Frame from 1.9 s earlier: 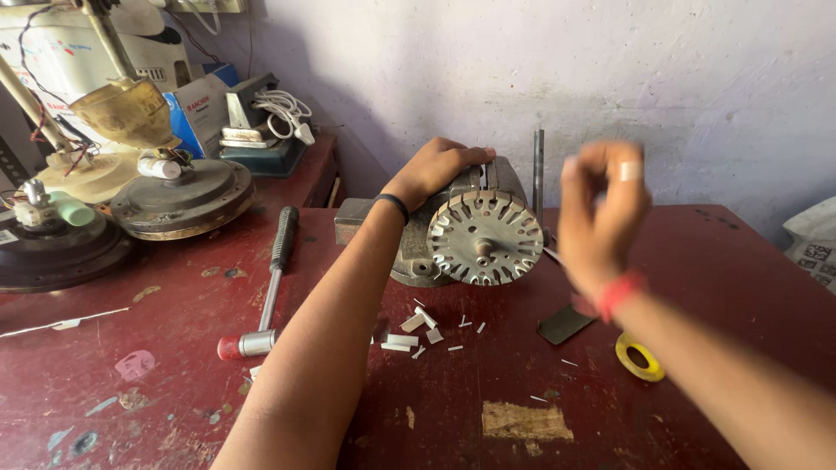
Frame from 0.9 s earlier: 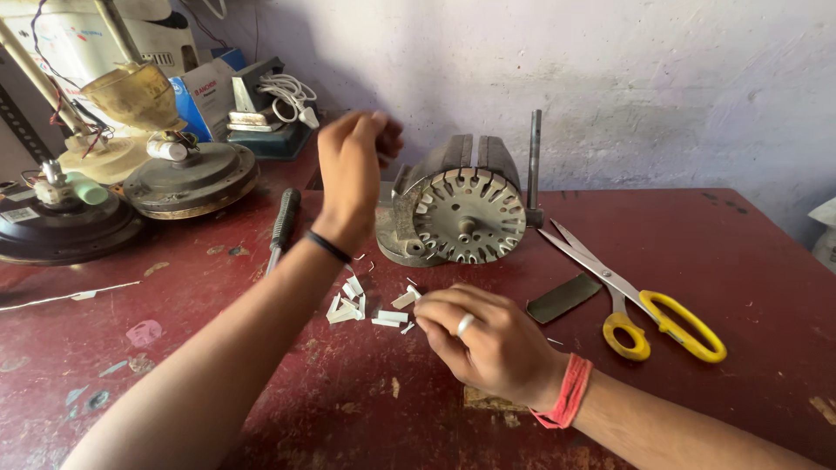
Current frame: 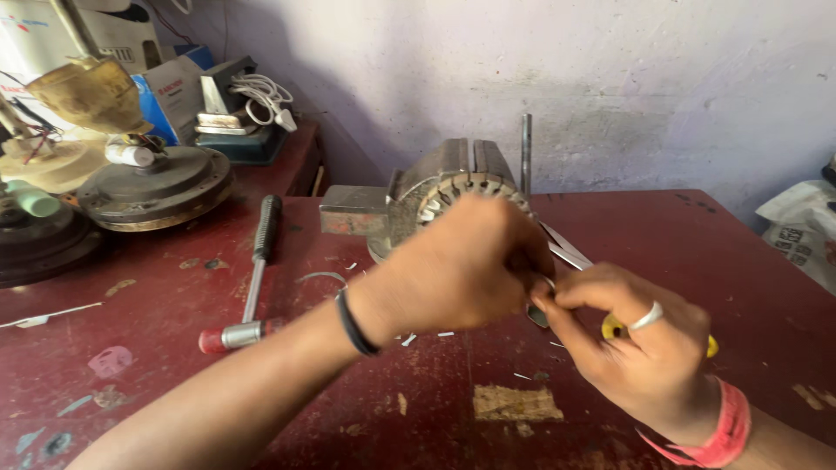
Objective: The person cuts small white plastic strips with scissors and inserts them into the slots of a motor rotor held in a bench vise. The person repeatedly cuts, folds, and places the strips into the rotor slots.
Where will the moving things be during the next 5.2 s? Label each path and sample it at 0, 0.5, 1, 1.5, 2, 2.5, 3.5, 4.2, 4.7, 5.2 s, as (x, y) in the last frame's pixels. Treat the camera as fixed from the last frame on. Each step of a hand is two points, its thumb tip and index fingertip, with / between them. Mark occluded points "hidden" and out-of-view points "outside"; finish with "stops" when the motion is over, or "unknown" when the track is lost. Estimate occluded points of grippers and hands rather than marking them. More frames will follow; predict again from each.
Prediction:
yellow-handled scissors: (575, 258) (576, 267) (668, 273) (558, 303) (558, 359) (550, 339) (550, 331) (547, 327) (588, 279) (572, 296)
small white plastic strip: (549, 283) (487, 339) (472, 348) (469, 351) (479, 340) (500, 326) (496, 321) (491, 323) (484, 327) (489, 334)
left hand: (530, 274)/(549, 279) (468, 357)/(480, 345) (467, 354)/(458, 348) (457, 361)/(455, 352) (458, 358)/(463, 346) (471, 341)/(483, 331) (469, 334)/(479, 331) (468, 342)/(475, 329) (480, 330)/(488, 319) (474, 375)/(473, 362)
right hand: (547, 296)/(570, 291) (577, 301)/(581, 270) (651, 292)/(656, 271) (562, 326)/(561, 298) (558, 386)/(532, 349) (593, 349)/(552, 327) (589, 339)/(563, 321) (570, 339)/(559, 319) (585, 290)/(594, 282) (568, 317)/(561, 296)

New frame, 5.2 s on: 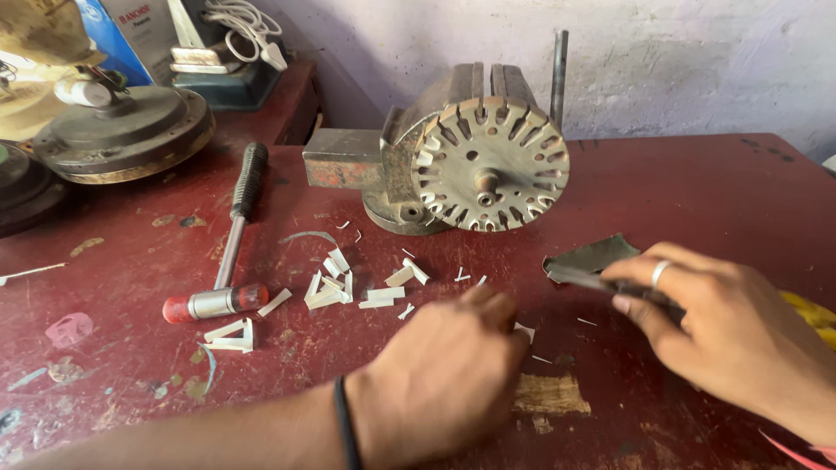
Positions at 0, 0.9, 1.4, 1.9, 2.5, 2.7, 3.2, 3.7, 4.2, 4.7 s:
yellow-handled scissors: (627, 290) (606, 333) (592, 333) (593, 339) (570, 338) (582, 337) (571, 310) (617, 335) stops
small white plastic strip: (525, 332) (520, 352) (510, 350) (508, 352) (504, 350) (503, 351) (496, 359) (510, 368) (525, 377) (499, 377)
left hand: (506, 379)/(505, 363) (482, 394)/(490, 369) (482, 409)/(521, 353) (464, 413)/(514, 373) (454, 410)/(508, 373) (452, 411)/(505, 374) (461, 355)/(482, 324) (490, 353)/(491, 339) (478, 357)/(489, 337) (452, 382)/(492, 339)
right hand: (618, 311)/(609, 284) (561, 363)/(574, 328) (557, 360)/(575, 337) (560, 369)/(580, 345) (538, 356)/(553, 340) (553, 356)/(577, 334) (552, 331)/(551, 303) (512, 360)/(509, 335) (512, 354)/(513, 333) (505, 347)/(487, 321)

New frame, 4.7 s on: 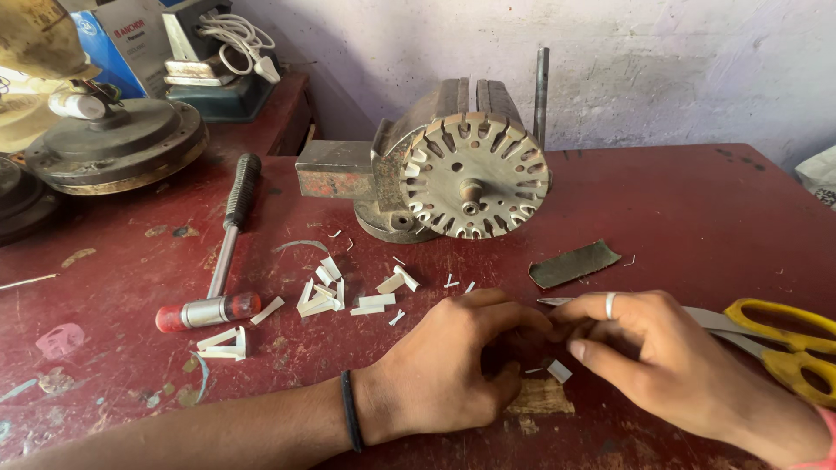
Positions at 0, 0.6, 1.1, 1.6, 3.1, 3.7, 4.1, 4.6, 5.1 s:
small white plastic strip: (559, 371) (544, 354) (548, 348) hidden (563, 42) (465, 150) (455, 147) (448, 148) (443, 153)
left hand: (509, 378)/(548, 334) (536, 384)/(545, 334) (548, 369)/(556, 336) (549, 357)/(551, 343) (427, 180)/(429, 118) (440, 173)/(437, 107) (446, 176)/(453, 140) (436, 179)/(445, 131) (435, 171)/(434, 147)
right hand: (556, 343)/(532, 318) (559, 376)/(557, 356) (565, 362)/(589, 327) (562, 362)/(597, 313) (582, 65)/(642, 24) (473, 153)/(511, 134) (460, 160)/(484, 147) (468, 162)/(470, 146) (517, 138)/(531, 103)

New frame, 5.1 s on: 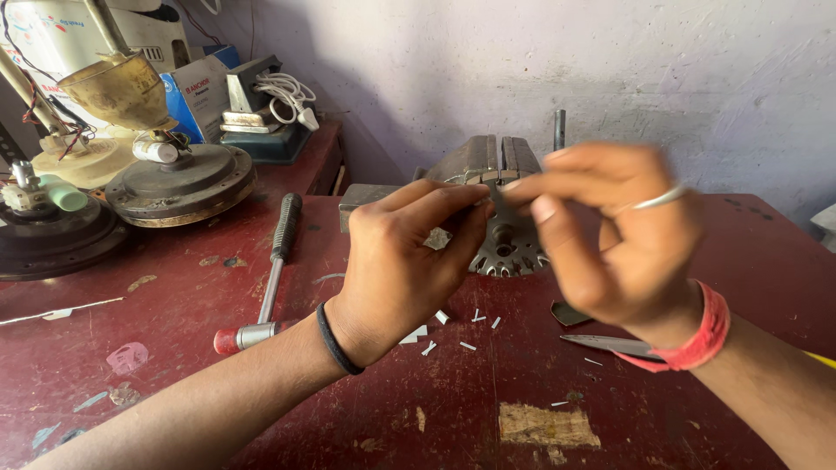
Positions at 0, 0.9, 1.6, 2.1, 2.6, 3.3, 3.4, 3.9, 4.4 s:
left hand: (482, 210)/(482, 190) (488, 198)/(484, 189) (487, 196)/(476, 201) (493, 210)/(480, 183) (501, 215)/(487, 161) (487, 208)/(499, 157) (487, 209)/(496, 162) (482, 214)/(501, 150) (482, 213)/(498, 146)
right hand: (557, 183)/(571, 155) (545, 231)/(548, 206) (527, 227)/(543, 210) (528, 232)/(542, 211) (525, 228)/(541, 212) (503, 235)/(547, 212) (502, 237)/(546, 212) (501, 238)/(545, 211) (507, 233)/(545, 206)

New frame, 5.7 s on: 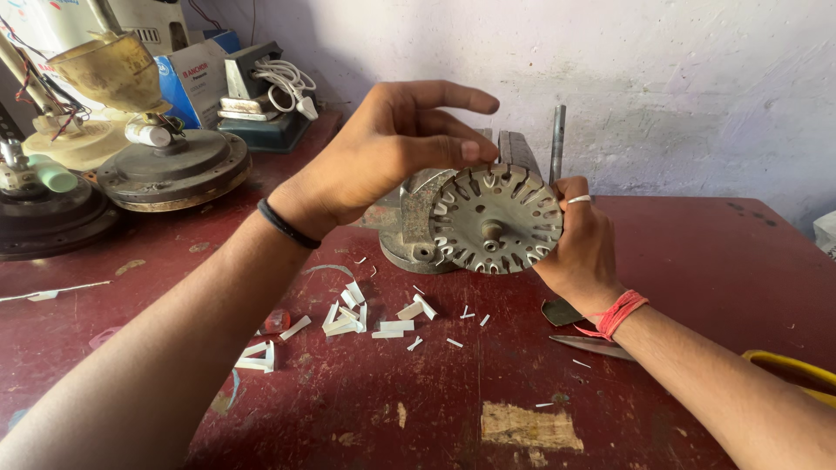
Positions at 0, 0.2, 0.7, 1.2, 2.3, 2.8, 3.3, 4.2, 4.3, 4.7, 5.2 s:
yellow-handled scissors: (607, 349) (607, 349) (607, 349) (607, 349) (607, 349) (607, 349) (607, 349) (607, 349) (607, 349) (607, 349) (637, 364)
folded white plastic strip: hidden (409, 311) (409, 311) (409, 311) hidden (419, 321) (416, 330) (570, 375) (574, 369) (542, 346) (518, 337)
left hand: (474, 159)/(496, 108) (478, 177)/(498, 119) (471, 165)/(488, 118) (599, 462)/(611, 442) unknown
right hand: (507, 224)/(550, 201) (505, 225)/(551, 203) (506, 222)/(550, 202) (523, 217)/(552, 203) (417, 327)/(402, 296) (423, 326)/(408, 311) (423, 334)/(402, 320) (599, 384)/(596, 362) (598, 371)/(595, 348) (676, 372)/(658, 333) (777, 421)/(721, 361)

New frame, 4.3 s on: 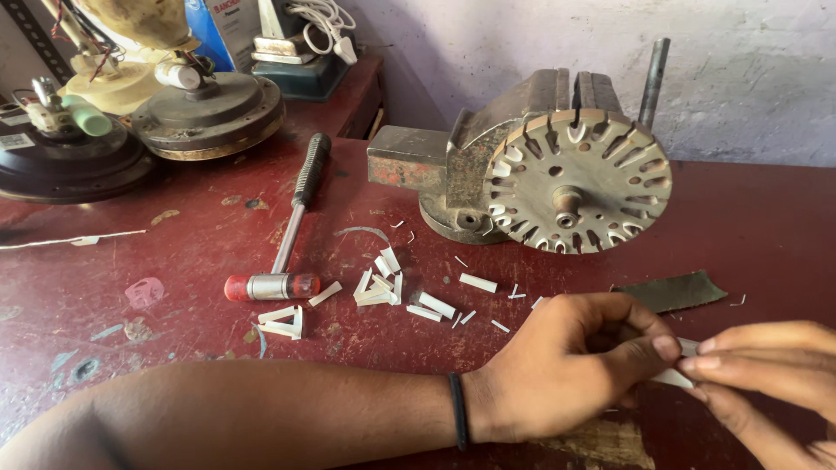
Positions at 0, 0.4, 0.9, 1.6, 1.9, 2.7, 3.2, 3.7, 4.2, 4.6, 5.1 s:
yellow-handled scissors: (690, 346) (690, 346) (796, 391) (808, 348) (782, 286) outside outside (644, 355) (641, 351) (645, 343) (628, 355)
folded white plastic strip: (673, 377) (632, 345) (603, 332) (603, 322) (619, 346) (617, 325) (614, 271) (628, 275) (601, 249) (608, 234) (605, 247)
left hand: (673, 351)/(673, 359) (619, 339)/(640, 323) (596, 317)/(593, 310) (602, 333)/(612, 320) (611, 350)/(617, 339) (602, 317)/(614, 320) (593, 266)/(604, 278) (603, 276)/(615, 280) (591, 246)/(590, 262) (581, 238)/(604, 243) (580, 244)/(587, 265)
right hand: (695, 379)/(697, 353) (786, 384)/(766, 336) outside outside outside (786, 367)/(768, 266) (664, 427)/(722, 303) (605, 440)/(639, 340) outside/(629, 370) (646, 467)/(644, 366) outside/(634, 381)

